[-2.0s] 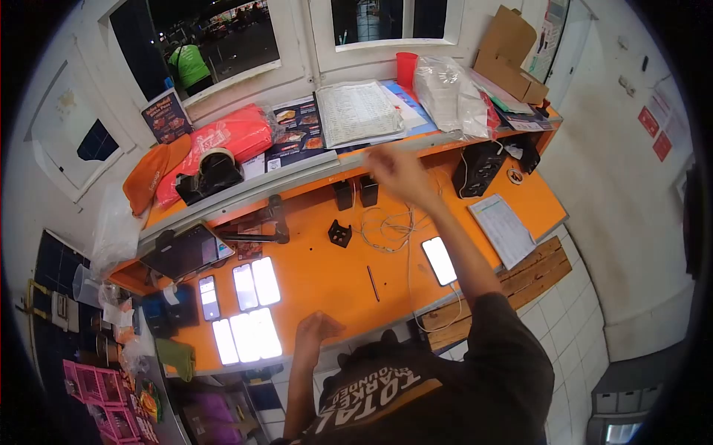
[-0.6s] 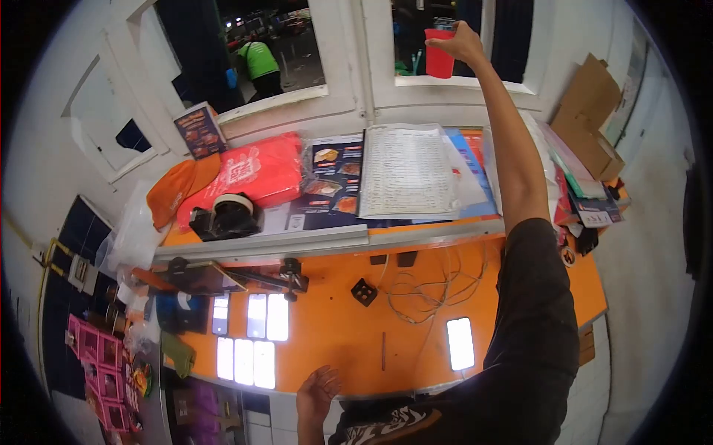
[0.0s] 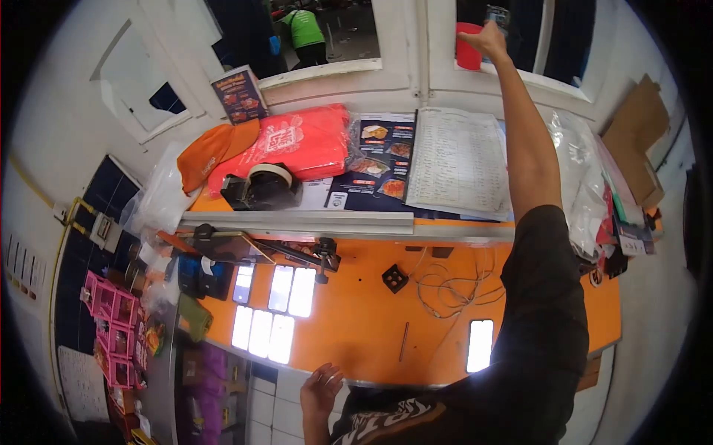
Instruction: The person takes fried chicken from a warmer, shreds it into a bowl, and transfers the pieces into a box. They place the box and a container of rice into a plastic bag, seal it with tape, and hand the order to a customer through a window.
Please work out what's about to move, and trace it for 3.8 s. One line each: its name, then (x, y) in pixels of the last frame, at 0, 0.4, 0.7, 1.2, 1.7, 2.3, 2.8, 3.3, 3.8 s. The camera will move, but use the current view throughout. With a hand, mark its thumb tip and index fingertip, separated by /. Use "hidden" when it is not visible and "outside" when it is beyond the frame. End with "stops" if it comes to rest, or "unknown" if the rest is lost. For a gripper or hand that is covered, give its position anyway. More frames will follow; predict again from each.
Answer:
red plastic cup: (469, 47) (481, 62) stops

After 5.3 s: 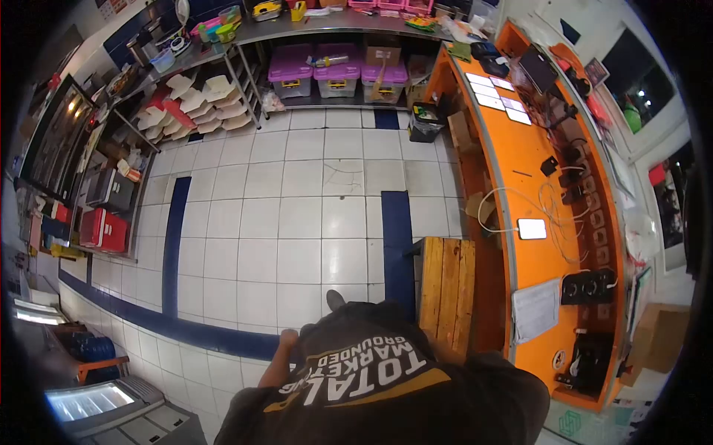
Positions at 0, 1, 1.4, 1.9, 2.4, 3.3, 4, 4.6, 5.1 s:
left hand: (300, 340)/(297, 340) (312, 317)/(313, 315) (306, 314)/(308, 312) (314, 312)/(315, 306) (315, 325)/(315, 321) (303, 231)/(300, 232) (332, 128)/(330, 130) (459, 8)/(470, 7) (473, 7)/(481, 8)
right hand: (418, 336)/(419, 341) (415, 320)/(416, 326) (416, 315)/(417, 321) (421, 311)/(423, 317) (420, 309)/(423, 315) (405, 256)/(408, 262) (404, 142)/(405, 150) (458, 11)/(472, 16) (460, 16)/(469, 19)

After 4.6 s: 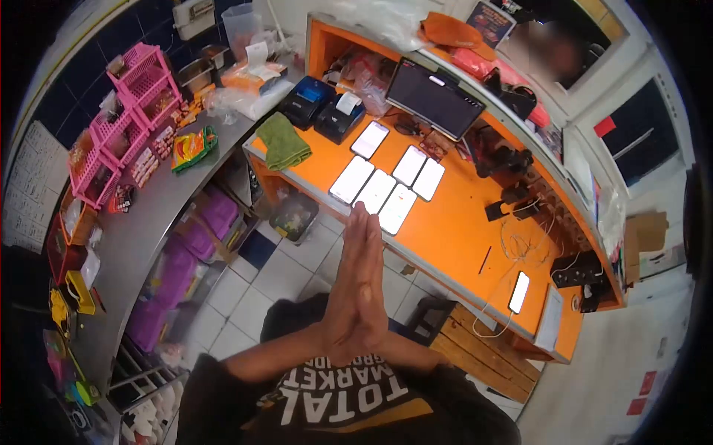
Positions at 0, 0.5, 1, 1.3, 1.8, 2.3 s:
plastic bag with orange food box and receipt: (254, 81) (254, 81) (254, 81) (244, 51) outside (559, 19)
left hand: (381, 311)/(368, 225) (289, 102)/(294, 73) (267, 49)/(268, 55) (247, 22)/(250, 24) outside outside
right hand: (360, 288)/(367, 215) (279, 153)/(290, 129) (326, 156)/(329, 156) (332, 146)/(332, 146) (398, 140)/(391, 133) outside

